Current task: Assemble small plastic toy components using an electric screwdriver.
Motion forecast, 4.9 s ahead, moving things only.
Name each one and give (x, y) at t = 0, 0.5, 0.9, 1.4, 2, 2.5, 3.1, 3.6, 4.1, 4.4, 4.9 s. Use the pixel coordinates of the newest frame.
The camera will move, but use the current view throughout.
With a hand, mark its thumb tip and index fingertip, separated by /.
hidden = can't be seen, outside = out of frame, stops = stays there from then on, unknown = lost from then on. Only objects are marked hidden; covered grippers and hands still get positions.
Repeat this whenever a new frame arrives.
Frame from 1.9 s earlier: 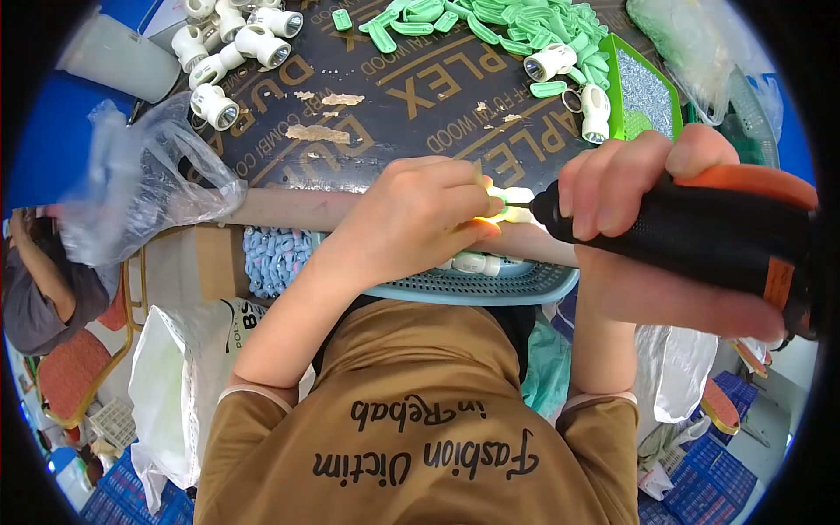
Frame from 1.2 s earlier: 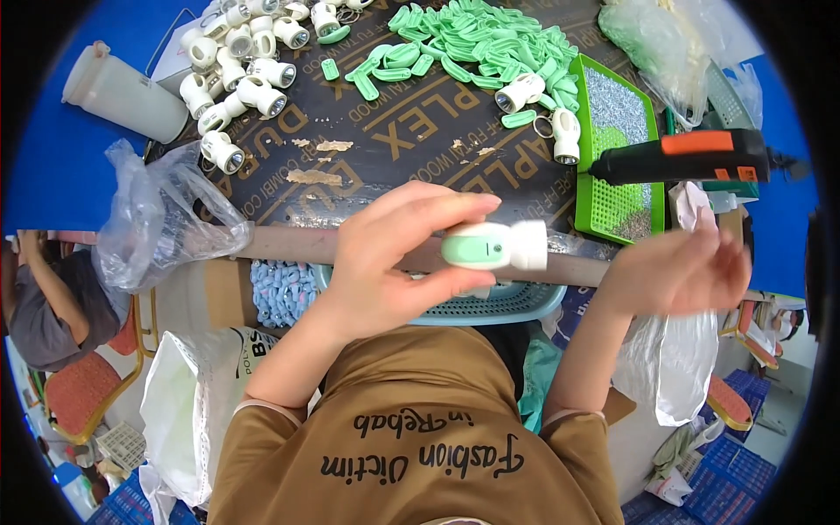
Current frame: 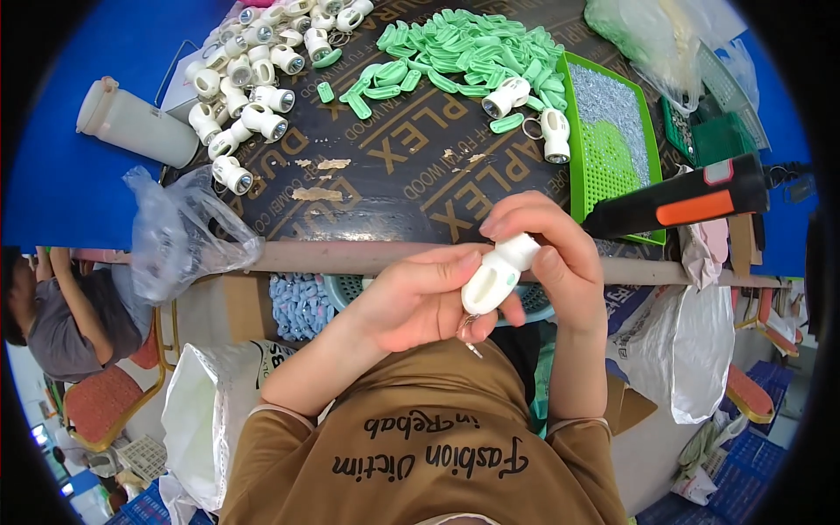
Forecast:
white toy flashlight: (499, 273) (487, 267) (492, 286) (488, 295) (475, 300) (476, 300) (478, 301) (476, 303) (463, 309) (478, 293) hidden
white toy flashlight: (555, 135) (555, 135) (555, 135) (555, 135) (555, 135) (555, 135) (555, 135) (555, 135) (555, 135) (553, 120) (480, 183)
green plastic cover: (507, 123) (507, 123) (507, 123) (507, 123) (507, 123) (507, 123) (507, 123) (507, 123) (507, 123) (507, 123) (510, 145)
left hand: (469, 248)/(522, 263) (483, 293)/(512, 270) (488, 311)/(507, 258) (475, 323)/(505, 267) (469, 324)/(497, 262) (466, 327)/(498, 272) (464, 329)/(494, 259) (466, 330)/(493, 259) (467, 331)/(470, 297) (461, 324)/(468, 286) (443, 236)/(457, 184)
right hand: (542, 262)/(497, 230) (507, 261)/(485, 247) (508, 308)/(515, 210) (497, 327)/(511, 222) (483, 336)/(490, 232) (480, 338)/(493, 229) (478, 335)/(489, 232) (481, 322)/(489, 239) (513, 218)/(522, 181) (554, 148)/(558, 122) (510, 220)/(499, 193)

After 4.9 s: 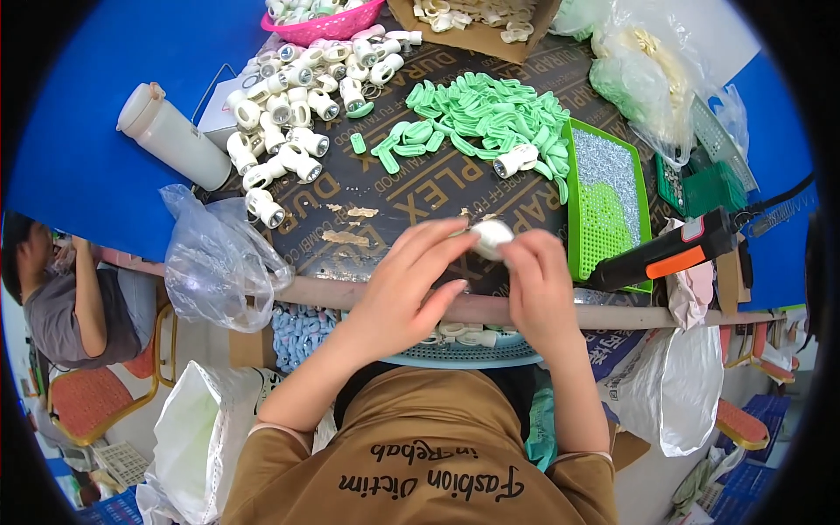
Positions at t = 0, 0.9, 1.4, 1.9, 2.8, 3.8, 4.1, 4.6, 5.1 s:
black and orange electric screwdriver: (669, 251) (669, 251) (669, 251) (669, 251) (669, 251) (709, 304) (699, 239) (692, 230) (702, 234)
white toy flashlight: (491, 239) (438, 260) (473, 282) (460, 283) (473, 283) (491, 285) stops
green plastic cover: (519, 209) (519, 249) (518, 302) (453, 281) (462, 284) (478, 286) stops
left hand: (458, 284)/(474, 240) (438, 281)/(438, 242) (465, 297)/(469, 266) (467, 299)/(467, 265) (470, 303)/(473, 273) (468, 308)/(467, 290) (465, 306)/(464, 292) stops
right hand: (515, 273)/(506, 248) (522, 250)/(518, 236) (533, 311)/(540, 302) (484, 297)/(471, 279) (497, 300)/(481, 286) (711, 290)/(718, 253) (729, 263)/(695, 201) (722, 241)/(687, 197) (736, 246)/(695, 195)

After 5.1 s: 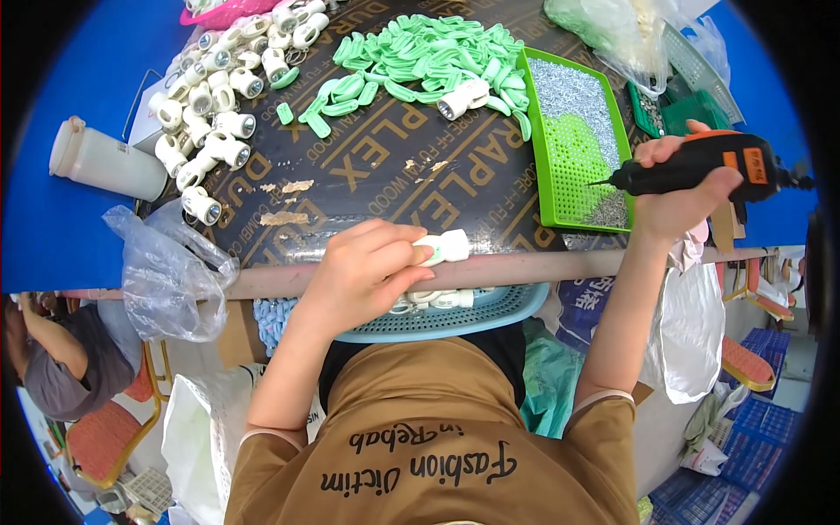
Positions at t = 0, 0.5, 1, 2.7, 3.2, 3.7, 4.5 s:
black and orange electric screwdriver: (698, 167) (627, 209) (595, 202) (640, 167) (660, 188) stops
white toy flashlight: (442, 248) (448, 245) (447, 245) (447, 244) (461, 287) (489, 291) (469, 276)
green plastic cover: (432, 251) (438, 249) (438, 249) (437, 244) (440, 293) (475, 299) hidden
left hand: (427, 274)/(414, 257) (432, 271)/(429, 253) (433, 270)/(430, 252) (430, 270)/(429, 253) (448, 316)/(427, 265) (457, 310)/(480, 260) (436, 239)/(477, 264)
right hand: (740, 182)/(684, 122) (764, 313)/(624, 126) (732, 308)/(546, 117) (721, 223)/(625, 95) (521, 304)/(508, 224) (506, 304)/(488, 260) (505, 295)/(473, 233)

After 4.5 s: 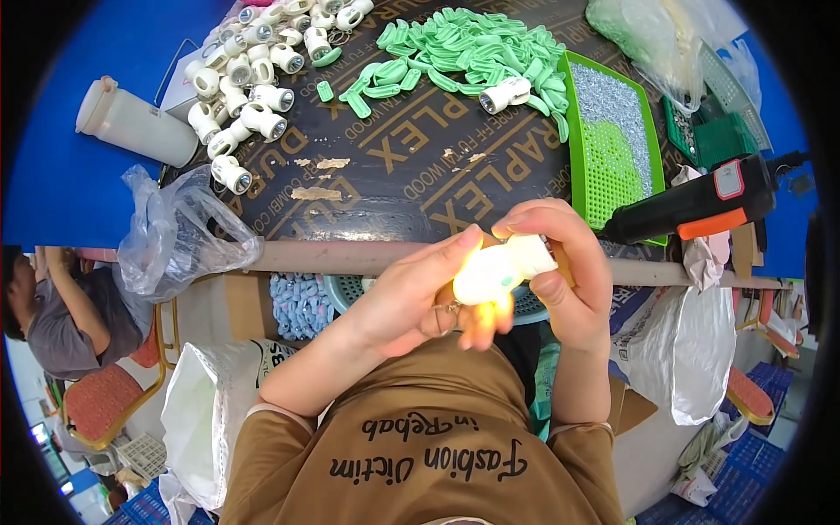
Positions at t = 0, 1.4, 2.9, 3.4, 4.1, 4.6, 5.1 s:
white toy flashlight: (503, 268) (498, 298) (482, 302) (481, 302) (481, 305) (479, 309) (475, 296)
left hand: (473, 228)/(509, 258) (489, 329)/(512, 270) (474, 324)/(507, 276) (467, 331)/(501, 278) (469, 334)/(502, 279) (470, 335)/(499, 279) (461, 325)/(474, 282)
right hand: (537, 289)/(511, 225) (510, 323)/(515, 240) (485, 340)/(495, 233) (483, 341)/(495, 232) (483, 340)/(491, 245) (485, 345)/(488, 241) (484, 181)/(477, 150)

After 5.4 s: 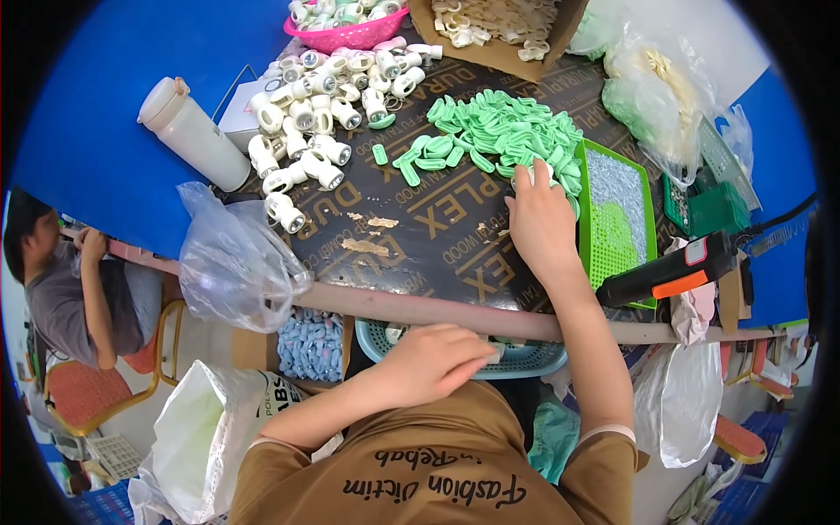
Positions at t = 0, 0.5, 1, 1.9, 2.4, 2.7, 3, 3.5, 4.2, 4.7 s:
black and orange electric screwdriver: (669, 270) (669, 270) (669, 270) (669, 270) (669, 270) (669, 270) (669, 270) (670, 267) (715, 284) (702, 251)
white toy flashlight: (538, 172) (457, 280) (429, 274) (486, 301) (474, 303) (483, 300) (487, 299) (505, 297) stops
green plastic cover: (409, 175) (409, 175) (443, 212) (512, 297) (474, 299) (483, 297) (482, 296) (493, 301) stops
left hand: (480, 364)/(488, 353) (456, 308)/(450, 237) (421, 295)/(430, 246) (482, 319)/(489, 286) (481, 315)/(490, 285) (480, 313)/(489, 285) (481, 314)/(490, 285) (489, 316)/(494, 292) (488, 319)/(492, 306) (485, 317)/(490, 305)
right hand: (523, 201)/(527, 180) (487, 297)/(475, 267) (407, 185)/(410, 173) (517, 304)/(512, 282) (499, 308)/(489, 295) (501, 311)/(488, 298) (503, 310)/(489, 298) (666, 291)/(675, 239) (716, 275)/(720, 242) (715, 251)/(692, 222)

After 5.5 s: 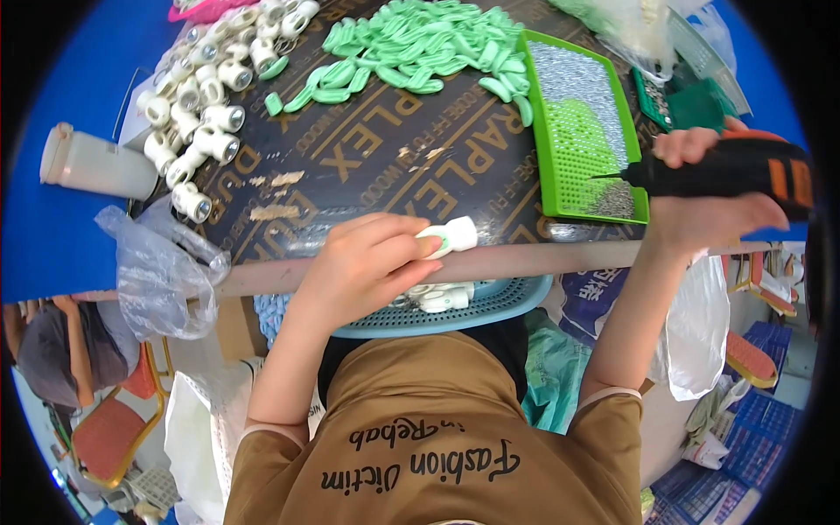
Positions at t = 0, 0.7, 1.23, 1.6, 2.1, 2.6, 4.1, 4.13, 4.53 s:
black and orange electric screwdriver: (722, 171) (584, 174) (556, 172) (497, 225) (509, 240) (442, 252) (578, 181) (576, 178) (622, 214)
right hand: (782, 243)/(722, 113) (749, 296)/(580, 84) (736, 310)/(546, 97) (685, 328)/(512, 105) (692, 406)/(533, 154) (649, 458)/(449, 134) (724, 234)/(561, 99) (723, 233)/(557, 96) (627, 257)/(528, 118)

